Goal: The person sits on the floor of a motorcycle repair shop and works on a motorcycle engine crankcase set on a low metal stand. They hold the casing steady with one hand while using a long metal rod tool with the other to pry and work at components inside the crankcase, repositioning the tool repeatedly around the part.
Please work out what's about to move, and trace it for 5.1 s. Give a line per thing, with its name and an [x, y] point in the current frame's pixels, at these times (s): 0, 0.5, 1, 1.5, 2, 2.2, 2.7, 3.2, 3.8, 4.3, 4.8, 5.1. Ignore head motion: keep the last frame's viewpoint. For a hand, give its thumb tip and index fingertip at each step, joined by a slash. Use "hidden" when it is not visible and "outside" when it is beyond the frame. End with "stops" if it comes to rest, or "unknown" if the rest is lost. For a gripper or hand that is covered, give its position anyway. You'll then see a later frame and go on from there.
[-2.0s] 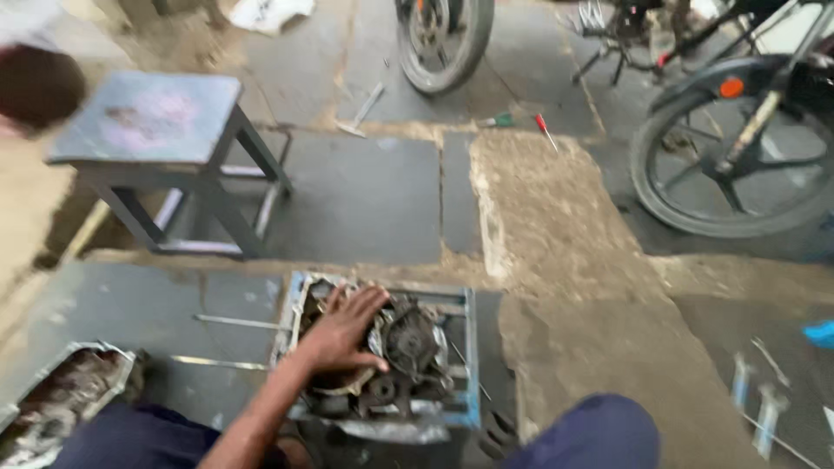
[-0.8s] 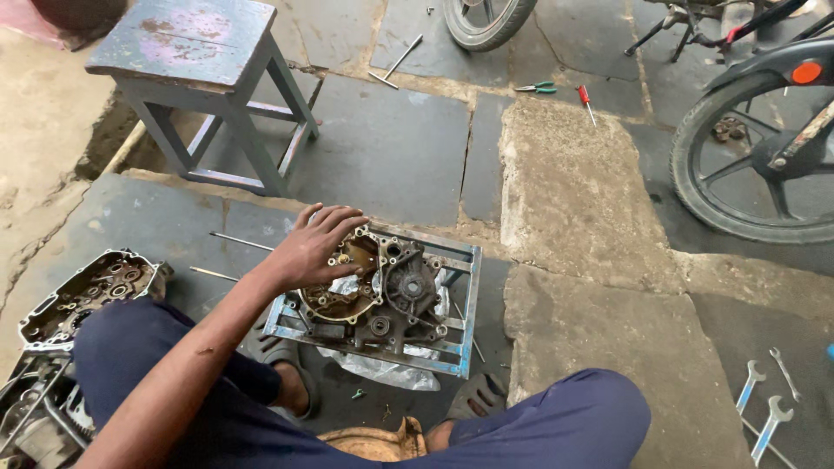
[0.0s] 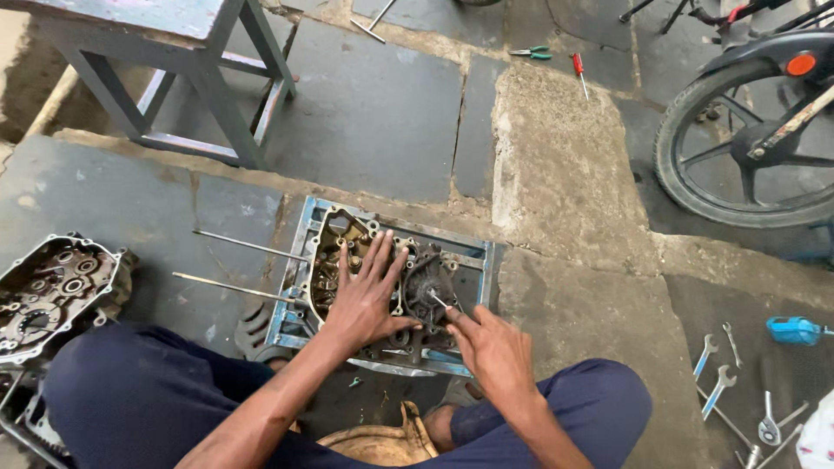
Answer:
thin metal scraper tool: [443, 304] [429, 305] [421, 294] [416, 292] [415, 299] [416, 303] [451, 292] [443, 284] [437, 286] [444, 291] [445, 294] [436, 266]
left hand: [419, 326]/[402, 244] [416, 329]/[390, 242] [411, 319]/[382, 237] [410, 320]/[385, 238] [408, 321]/[385, 239] [411, 317]/[384, 235] [410, 315]/[381, 235] [411, 318]/[382, 235] [410, 317]/[381, 236] stops
right hand: [454, 332]/[449, 311] [454, 333]/[438, 312] [433, 316]/[426, 294] [429, 329]/[419, 292] [426, 322]/[417, 300] [433, 327]/[426, 307] [466, 313]/[462, 299] [456, 304]/[452, 291] [458, 300]/[454, 290] [451, 313]/[447, 295] [462, 314]/[455, 299] [452, 286]/[446, 274]

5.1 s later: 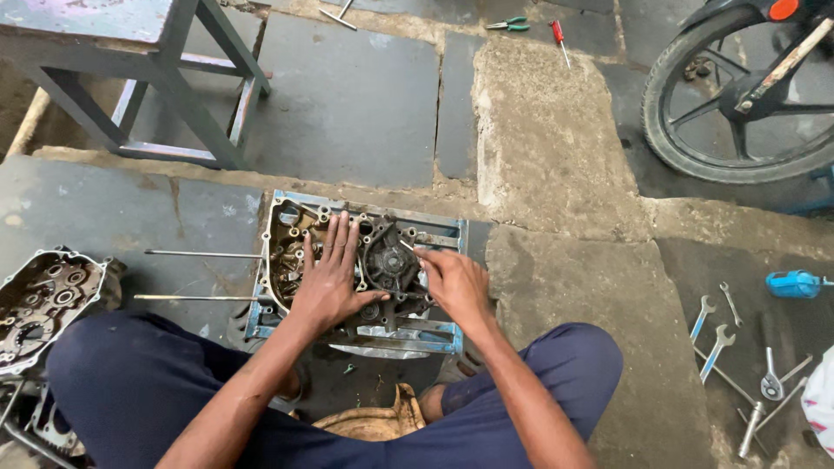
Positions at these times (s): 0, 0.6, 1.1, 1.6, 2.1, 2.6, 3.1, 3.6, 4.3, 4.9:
thin metal scraper tool: [412, 249] [427, 268] [426, 268] [419, 253] [421, 262] [394, 263] [439, 235] [400, 250] [399, 251] [382, 253]
right hand: [429, 267]/[423, 256] [448, 280]/[439, 270] [442, 282]/[436, 271] [428, 265]/[423, 253] [433, 272]/[428, 258] [408, 275]/[406, 265] [441, 255]/[441, 238] [406, 248]/[401, 241] [411, 266]/[408, 247] [398, 272]/[386, 252]

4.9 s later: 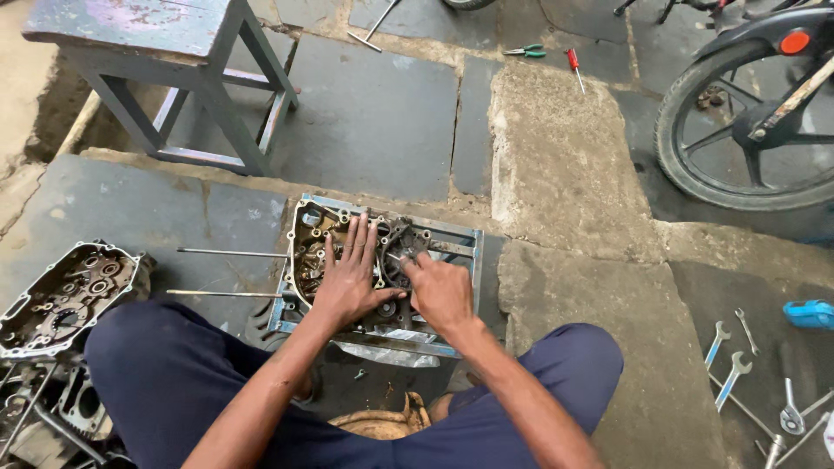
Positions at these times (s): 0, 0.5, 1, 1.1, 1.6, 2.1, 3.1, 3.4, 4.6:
thin metal scraper tool: [400, 259] [411, 239] [504, 186] [475, 215] [417, 252] [457, 237] [463, 249] [455, 248] [473, 261]
right hand: [415, 278]/[404, 258] [432, 240]/[430, 240] [509, 183]/[495, 186] [494, 211]/[482, 213] [437, 271]/[424, 257] [469, 259]/[466, 238] [476, 261]/[470, 251] [479, 276]/[471, 256] [487, 267]/[481, 261]

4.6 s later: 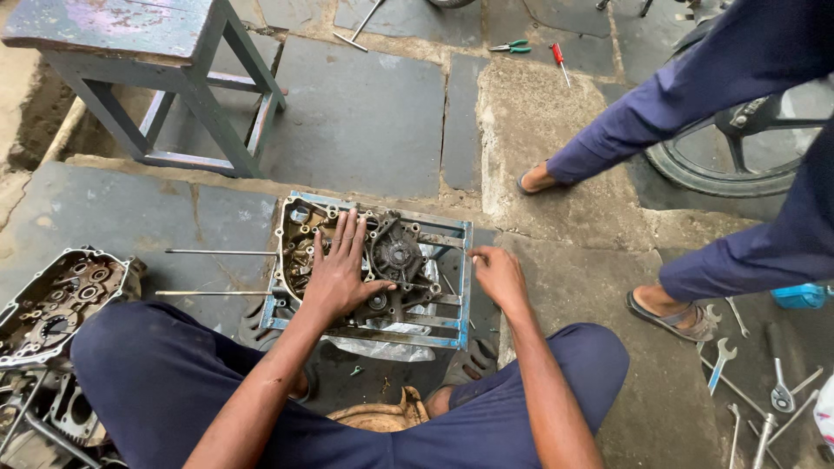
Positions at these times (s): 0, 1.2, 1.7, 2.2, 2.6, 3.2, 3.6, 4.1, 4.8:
thin metal scraper tool: [464, 254] [446, 264] [420, 259] [423, 260] [422, 253] [434, 249] [424, 234] [434, 240] [424, 241]
left hand: [395, 288]/[360, 216] [392, 289]/[357, 217] [385, 296]/[350, 224] [382, 300]/[348, 228] [383, 296]/[351, 225] [388, 293]/[354, 223] stops
right hand: [477, 259]/[472, 254] [453, 270]/[454, 261] [430, 262]/[426, 255] [431, 262]/[428, 258] [428, 253]/[427, 250] [441, 243]/[439, 236] [437, 237]/[431, 229] [436, 235]/[441, 241] [435, 245]/[433, 242]

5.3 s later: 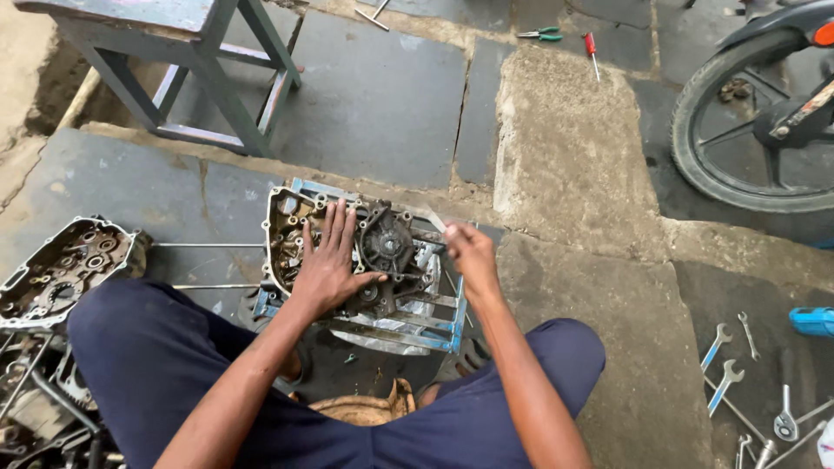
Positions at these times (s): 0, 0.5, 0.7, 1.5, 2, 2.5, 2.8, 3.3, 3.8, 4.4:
thin metal scraper tool: [438, 223] [425, 212] [404, 219] [406, 231] [405, 226] [411, 231] [397, 226] [396, 230] [406, 226] [391, 223]
right hand: [443, 223]/[436, 217] [435, 221]/[429, 213] [415, 228]/[414, 220] [407, 238]/[411, 227] [422, 246]/[414, 230] [426, 245]/[414, 232] [416, 244]/[404, 227] [416, 256]/[403, 227] [421, 247]/[412, 228] [410, 248]/[402, 229]

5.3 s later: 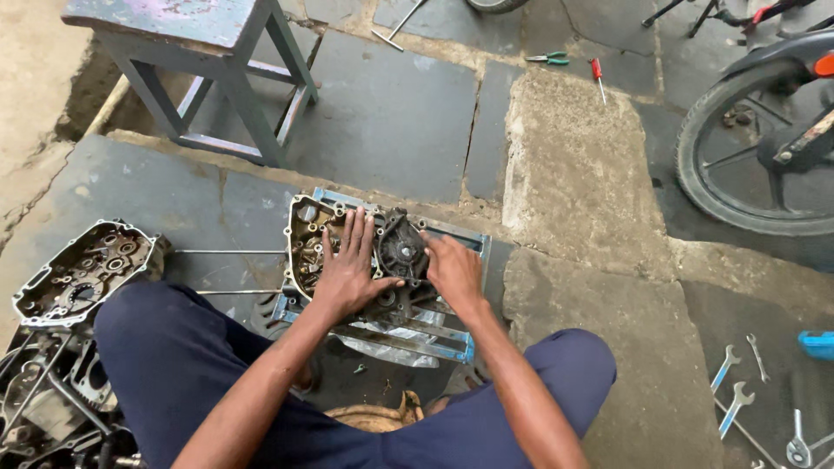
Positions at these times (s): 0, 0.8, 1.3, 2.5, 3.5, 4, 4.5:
thin metal scraper tool: [418, 233] [430, 264] [430, 259] [410, 245] [409, 239] [422, 244] [408, 240]
right hand: [434, 255]/[426, 236] [450, 270]/[444, 254] [441, 270]/[433, 254] [424, 268]/[417, 250] [429, 251]/[428, 245] [433, 250]/[428, 241] [418, 264]/[415, 246]

